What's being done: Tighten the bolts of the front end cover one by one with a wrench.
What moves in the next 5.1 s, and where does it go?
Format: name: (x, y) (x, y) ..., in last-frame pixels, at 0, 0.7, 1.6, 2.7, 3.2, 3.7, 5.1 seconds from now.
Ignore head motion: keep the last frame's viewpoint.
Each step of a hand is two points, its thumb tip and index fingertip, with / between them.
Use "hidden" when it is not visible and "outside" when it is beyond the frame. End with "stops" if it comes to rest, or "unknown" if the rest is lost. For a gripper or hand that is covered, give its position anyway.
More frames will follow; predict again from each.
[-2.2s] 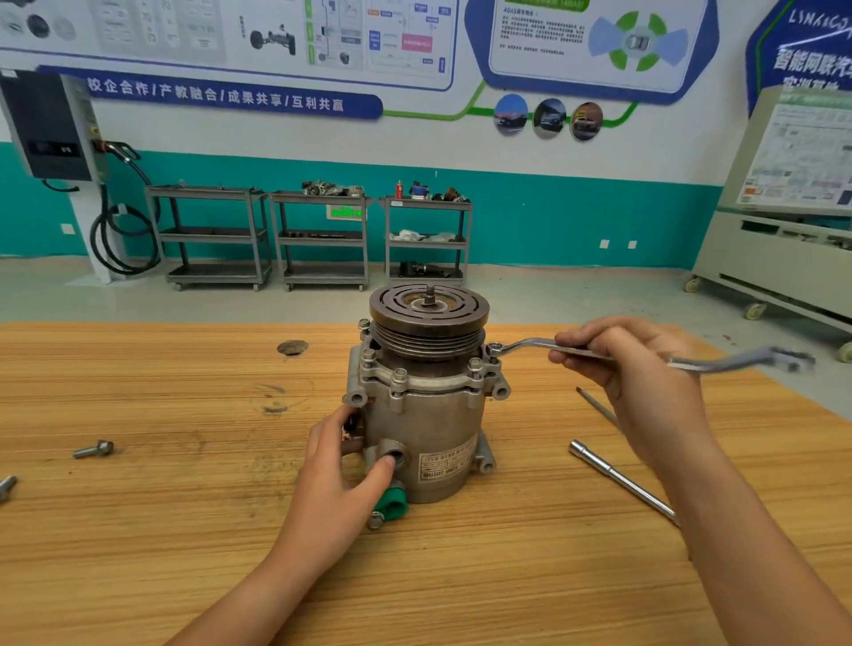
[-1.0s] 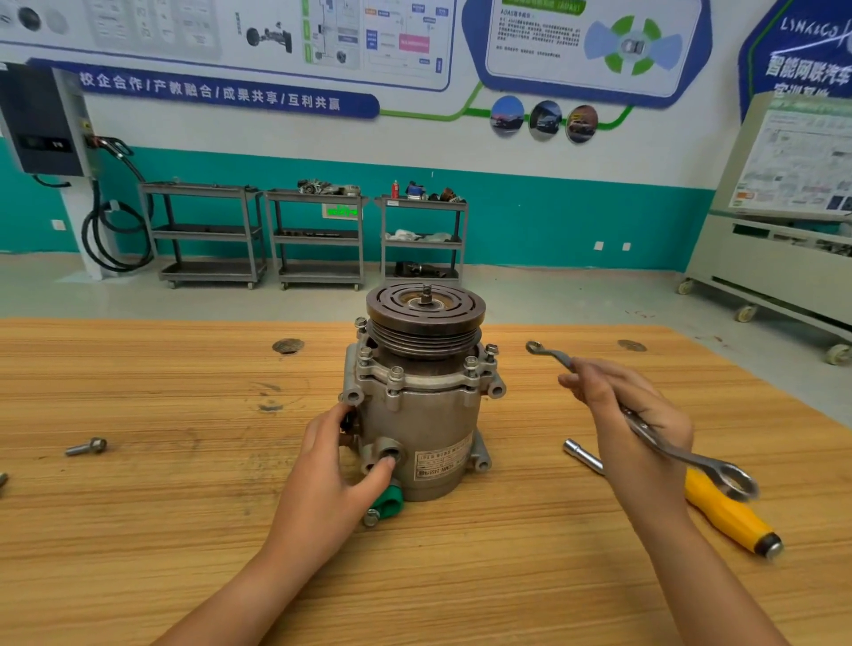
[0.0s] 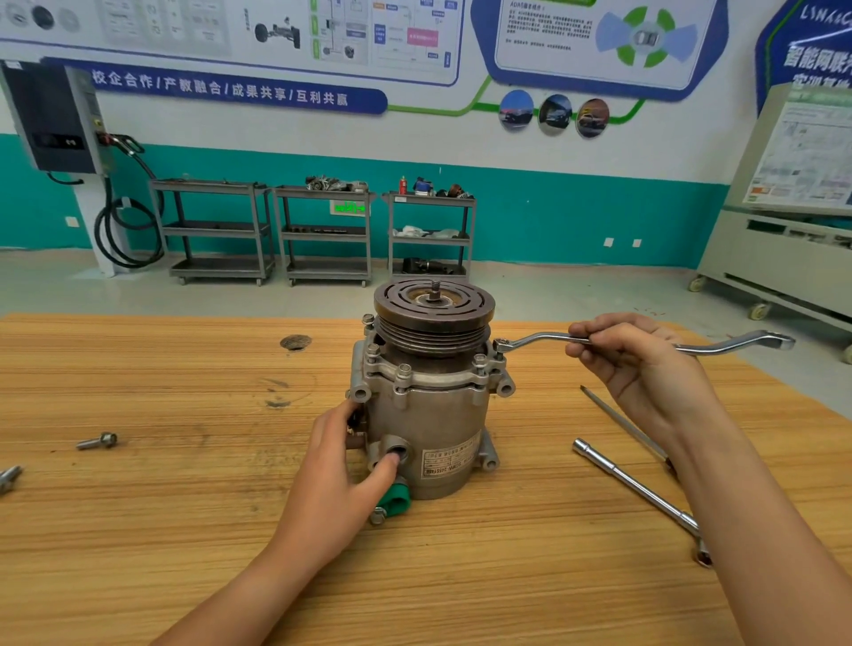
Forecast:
silver offset double-ring wrench: (639, 345) (506, 450) (636, 334) (662, 378) (642, 344) (627, 403) (641, 344)
right hand: (583, 338)/(586, 331) (495, 387)/(479, 363) (572, 325)/(565, 312) (591, 338)/(583, 327) (560, 327)/(548, 330) (560, 351)/(545, 349) (560, 323)/(541, 324)

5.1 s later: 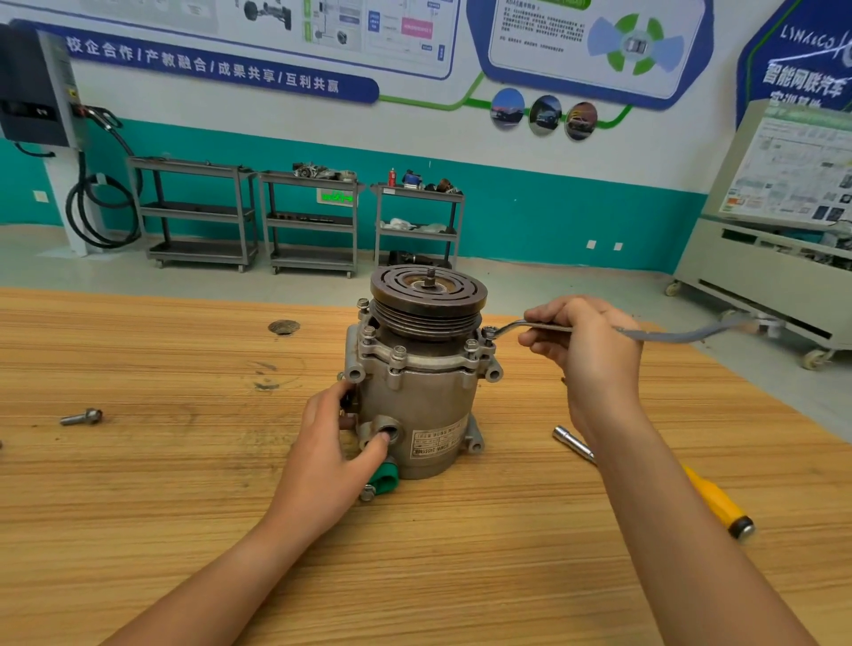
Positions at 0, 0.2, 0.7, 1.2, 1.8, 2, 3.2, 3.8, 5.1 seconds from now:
silver offset double-ring wrench: (623, 333) (560, 399) (522, 402) (627, 330) (605, 314) (578, 296) (591, 296) (606, 326) (616, 368)
right hand: (548, 312)/(532, 312) (523, 347)/(503, 344) (492, 348)/(481, 338) (554, 294)/(535, 294) (559, 306)/(565, 293) (544, 277)/(540, 272) (608, 265)/(591, 277) (609, 299)/(594, 308) (627, 331)/(590, 338)

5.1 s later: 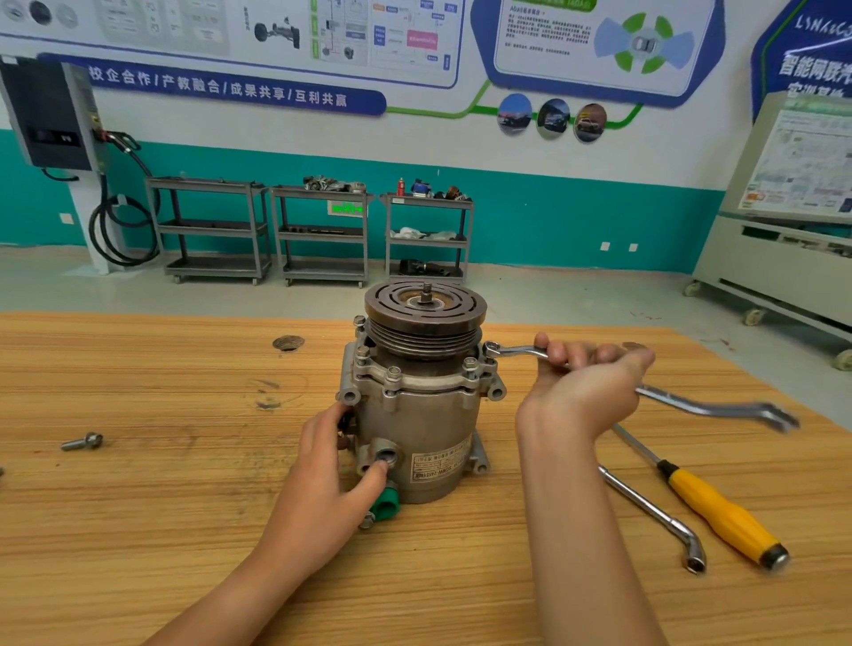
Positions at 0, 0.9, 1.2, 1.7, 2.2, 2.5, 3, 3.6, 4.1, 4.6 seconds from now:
silver offset double-ring wrench: (626, 386) (563, 285) (530, 301) (599, 314) (578, 302) (574, 291) (553, 312) (674, 380) (549, 294) (610, 375)
right hand: (637, 345)/(596, 354) (546, 266)/(549, 267) (521, 280)/(521, 286) (591, 285)/(593, 298) (579, 262)/(571, 292) (571, 251)/(568, 281) (547, 278)/(556, 293) (670, 320)/(650, 335) (531, 275)/(543, 285) (606, 341)/(592, 351)

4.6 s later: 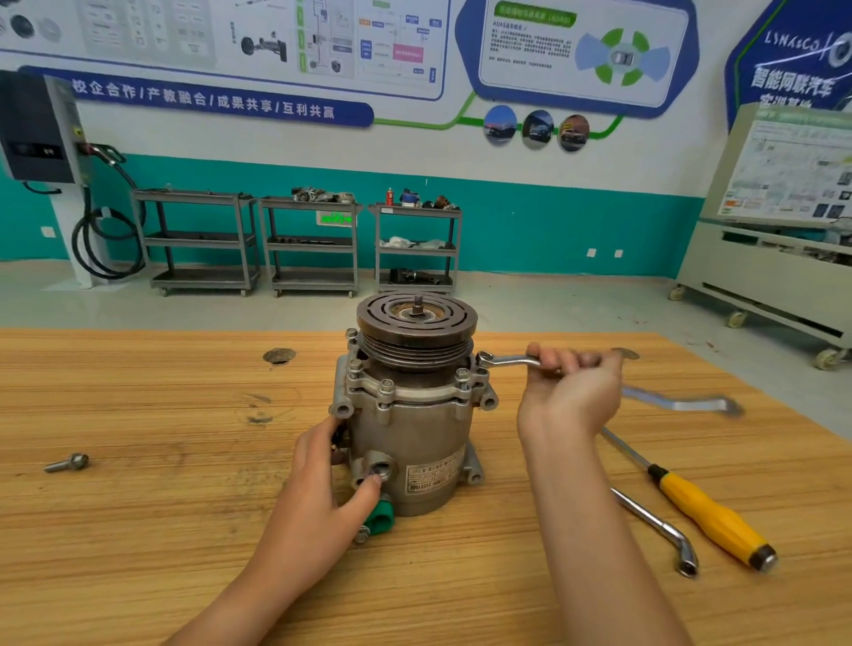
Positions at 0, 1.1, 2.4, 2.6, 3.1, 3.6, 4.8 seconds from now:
silver offset double-ring wrench: (599, 382) (618, 382) (604, 421) (635, 408) (577, 324) (608, 403) (591, 436)
right hand: (594, 348)/(581, 359) (600, 342)/(576, 335) (615, 372)/(592, 391) (640, 345)/(600, 347) (560, 318)/(568, 301) (615, 347)/(587, 366) (610, 375)/(578, 406)

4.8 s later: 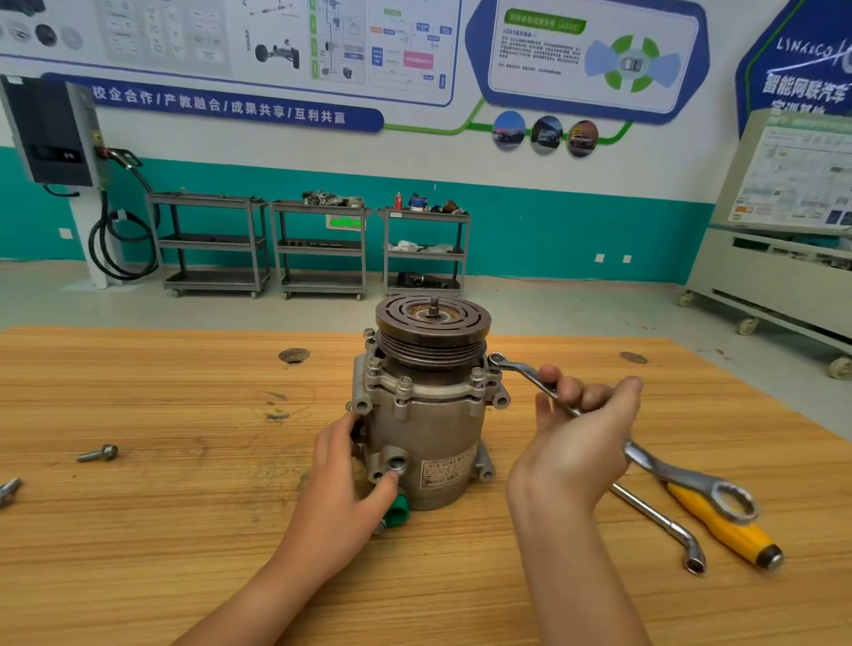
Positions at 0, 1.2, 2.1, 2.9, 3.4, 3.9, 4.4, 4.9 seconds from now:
silver offset double-ring wrench: (602, 433) (618, 414) (612, 330) (634, 401) (622, 377) (646, 357) (624, 352) (576, 440)
right hand: (620, 376)/(590, 404) (642, 367)/(608, 387) (633, 300)/(608, 312) (667, 352)/(623, 367) (644, 341)/(614, 352) (667, 332)/(642, 339) (645, 315)/(613, 327) (592, 371)/(550, 396)

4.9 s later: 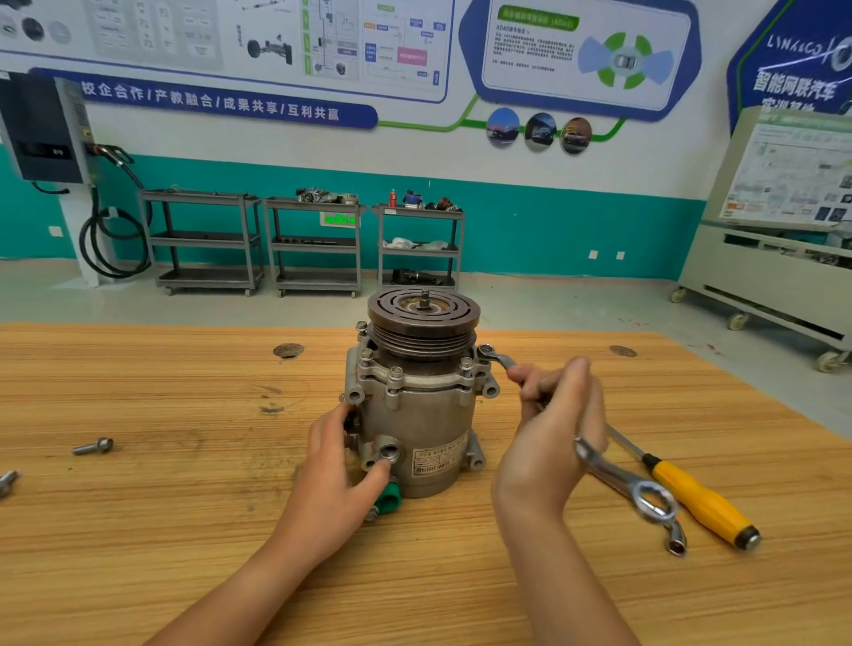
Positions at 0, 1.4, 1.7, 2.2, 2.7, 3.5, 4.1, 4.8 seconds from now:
silver offset double-ring wrench: (559, 424) (605, 383) (525, 465) (502, 463) (394, 458) (625, 316) (598, 320) (611, 363)
left hand: (388, 450)/(349, 387) (389, 451)/(350, 385) (389, 451)/(350, 384) (386, 448)/(345, 379) (438, 470)/(430, 427) (371, 424)/(339, 364) (383, 455)/(348, 387) (382, 454)/(349, 393)
right hand: (574, 358)/(534, 382) (635, 321)/(579, 339) (510, 374)/(455, 411) (458, 423)/(434, 396) (388, 435)/(394, 396) (648, 273)/(616, 316) (590, 292)/(579, 333) (576, 312)/(580, 363)

